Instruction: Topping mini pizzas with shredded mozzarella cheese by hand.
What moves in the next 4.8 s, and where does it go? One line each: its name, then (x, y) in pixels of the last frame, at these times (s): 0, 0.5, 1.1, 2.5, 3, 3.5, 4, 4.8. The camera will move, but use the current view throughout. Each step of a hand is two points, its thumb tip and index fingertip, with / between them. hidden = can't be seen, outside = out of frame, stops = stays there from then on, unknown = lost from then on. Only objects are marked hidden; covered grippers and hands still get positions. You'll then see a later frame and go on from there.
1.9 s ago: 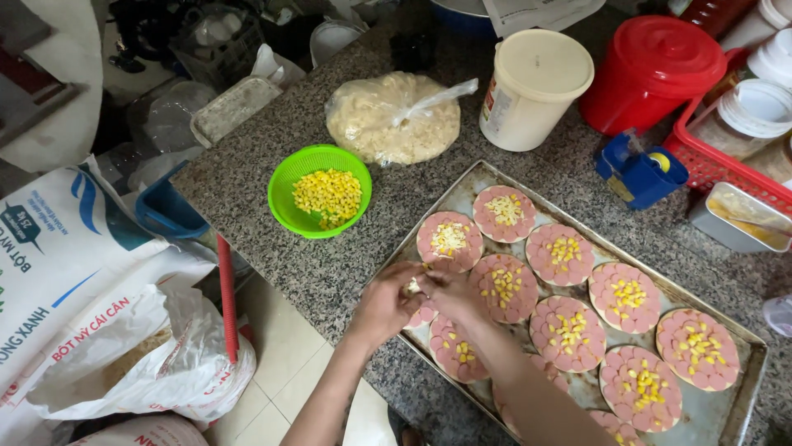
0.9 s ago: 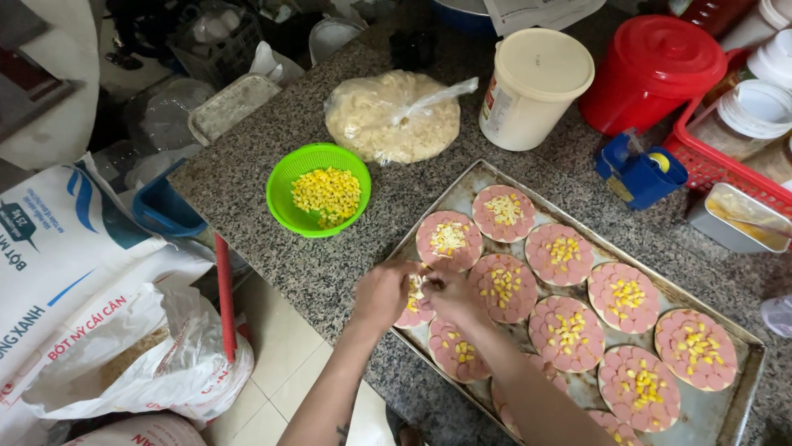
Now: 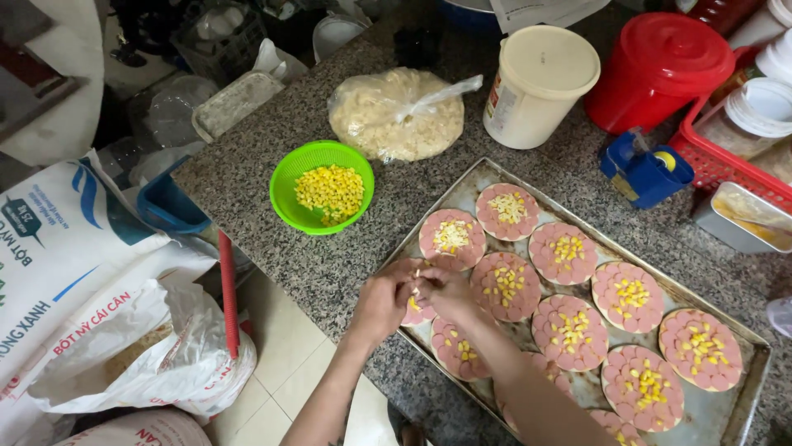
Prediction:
handful of shredded mozzarella: (416, 284) (411, 282) (412, 290) (426, 286) (432, 288) (416, 287) (426, 286) (433, 287)
left hand: (419, 285)/(423, 282) (408, 281)/(415, 274) (410, 286)/(416, 283) (397, 294)/(403, 282) (400, 305)/(401, 292) (416, 291)/(416, 282) (401, 284)/(412, 275) (412, 288)/(414, 290)
right hand: (418, 280)/(417, 277) (420, 282)/(418, 286) (417, 284)/(417, 275) (430, 277)/(426, 274) (433, 272)/(430, 273) (418, 281)/(419, 275) (427, 280)/(428, 276) (434, 277)/(433, 274)

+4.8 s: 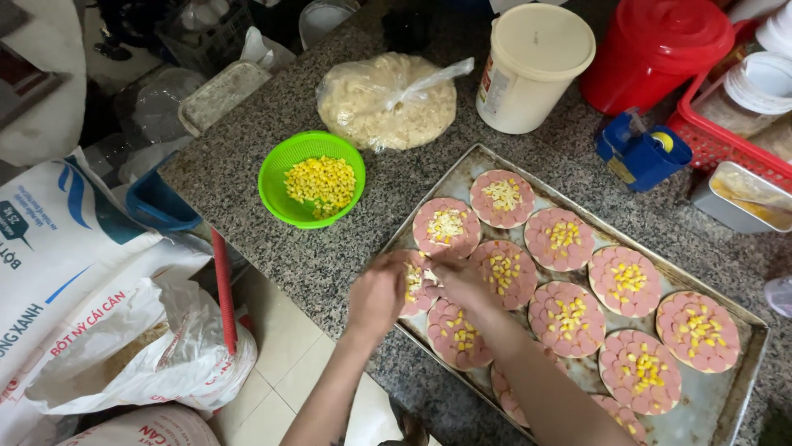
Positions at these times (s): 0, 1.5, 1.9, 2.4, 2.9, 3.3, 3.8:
handful of shredded mozzarella: (428, 275) (426, 276) (432, 275) (427, 272) (412, 279) (420, 275) (409, 274)
left hand: (406, 277)/(409, 279) (399, 284)/(409, 269) (394, 295)/(404, 284) (390, 292)/(398, 273) (410, 279)/(414, 277) (401, 274)/(409, 269) (409, 279)/(406, 278)
right hand: (429, 265)/(429, 262) (429, 267)/(426, 266) (431, 266)/(430, 262) (430, 262)/(427, 260) (414, 271)/(411, 262) (420, 272)/(418, 266) (410, 270)/(408, 267)

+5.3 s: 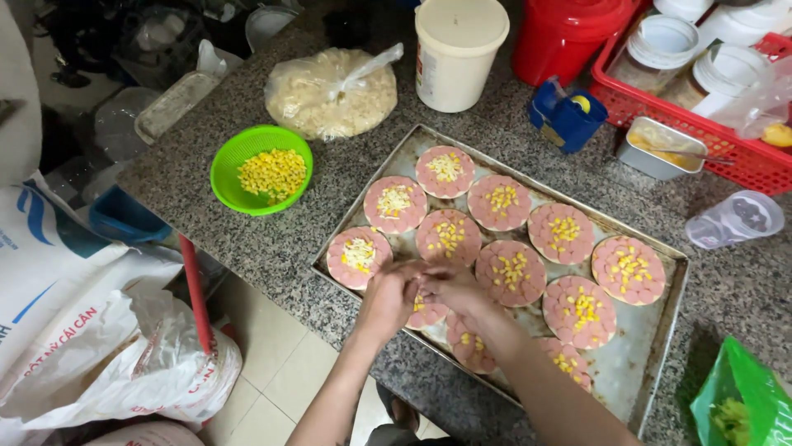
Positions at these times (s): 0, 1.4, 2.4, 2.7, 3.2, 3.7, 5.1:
left hand: (420, 282)/(430, 273) (402, 282)/(412, 276) (401, 293)/(411, 272) (409, 306)/(438, 272) (410, 307)/(438, 263) (402, 260)/(408, 240) (487, 299)/(496, 297)
right hand: (417, 283)/(423, 271) (427, 283)/(421, 273) (442, 250)/(426, 258) (459, 247)/(439, 259) (466, 261)/(446, 263) (438, 269)/(428, 274) (576, 306)/(575, 319)

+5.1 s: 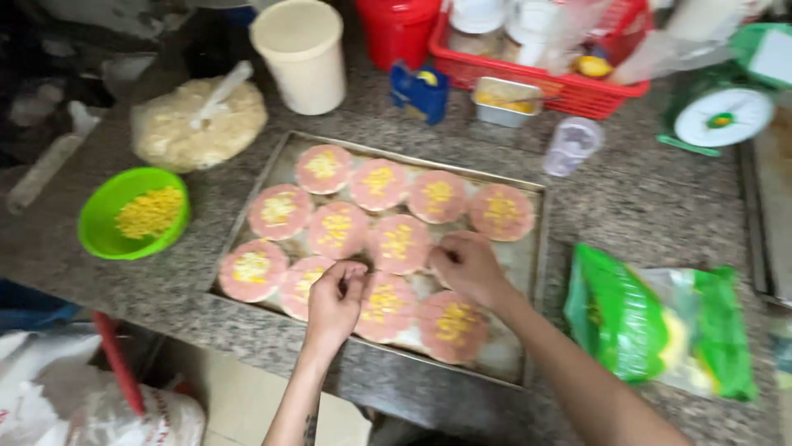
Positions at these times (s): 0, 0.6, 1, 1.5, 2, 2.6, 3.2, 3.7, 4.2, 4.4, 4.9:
green mozzarella bag: (656, 322) (661, 320) (648, 318) (636, 318) (631, 291) stops
handful of shredded mozzarella: hidden hidden (602, 315) (595, 304) (524, 288) (315, 285) stops
left hand: (359, 275)/(369, 270) (609, 322)/(610, 296) (603, 334)/(600, 310) (599, 312)/(592, 311) (526, 298)/(520, 290) (324, 291)/(327, 277) (303, 282)/(311, 273) (302, 292)/(306, 286) (302, 282)/(317, 264) (299, 283)/(310, 270) (298, 280)/(305, 277)
right hand: (434, 257)/(439, 269) (650, 318)/(656, 276) (652, 314)/(647, 274) (639, 314)/(634, 280) (552, 271)/(554, 253) (322, 280)/(326, 269) (323, 281)/(322, 279) (330, 282)/(325, 274) (331, 280)/(326, 276) (324, 276)/(323, 271) (325, 280)/(327, 272)

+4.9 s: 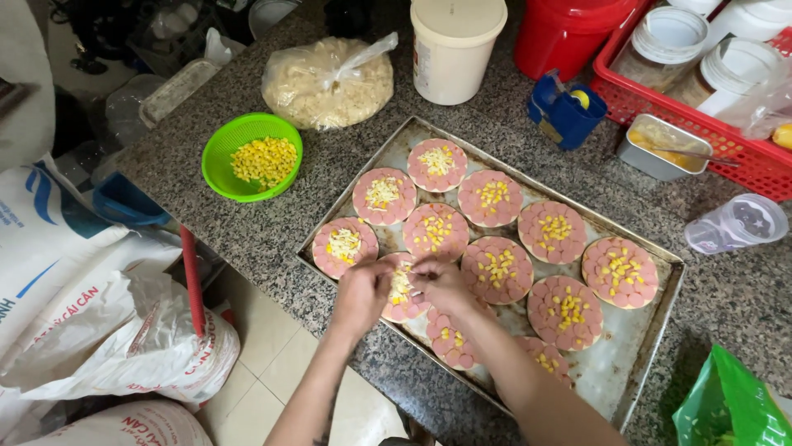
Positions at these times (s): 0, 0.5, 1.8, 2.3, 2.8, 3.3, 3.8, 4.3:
handful of shredded mozzarella: (406, 282) (423, 283) (445, 228) (444, 227) (446, 227) (447, 224) (447, 224) hidden
left hand: (390, 276)/(396, 274) (379, 282)/(393, 271) (446, 224)/(449, 223) (443, 218)/(448, 216) (433, 215)/(447, 205) (439, 220)/(449, 212) (434, 224)/(444, 219) (450, 232)/(456, 224)
right hand: (408, 279)/(411, 271) (424, 276)/(425, 268) (454, 227)/(452, 221) (448, 233)/(449, 220) (458, 234)/(453, 219) (456, 225)/(456, 217) (460, 220)/(456, 214) (458, 227)/(455, 215)

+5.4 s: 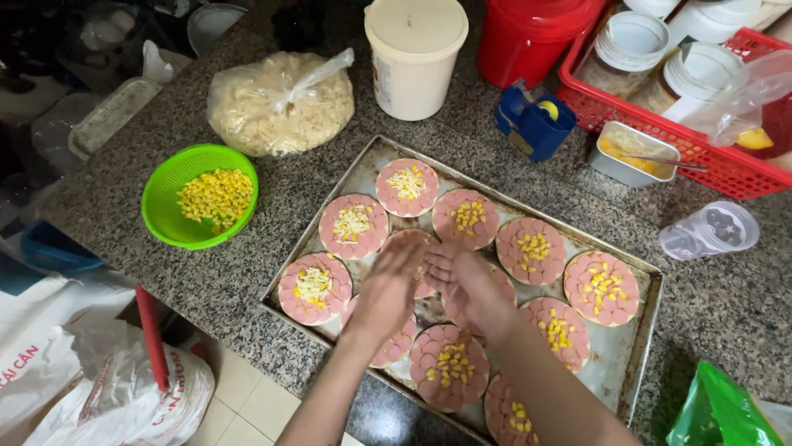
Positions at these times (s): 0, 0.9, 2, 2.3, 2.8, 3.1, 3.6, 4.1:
green mozzarella bag: (728, 410) (728, 410) outside outside outside outside outside outside
left hand: (405, 274)/(423, 242) (417, 279)/(433, 245) outside outside outside outside outside outside
right hand: (443, 241)/(429, 245) (446, 227)/(447, 250) outside/(784, 440) outside/(776, 445) outside/(777, 445) outside/(781, 442) outside outside

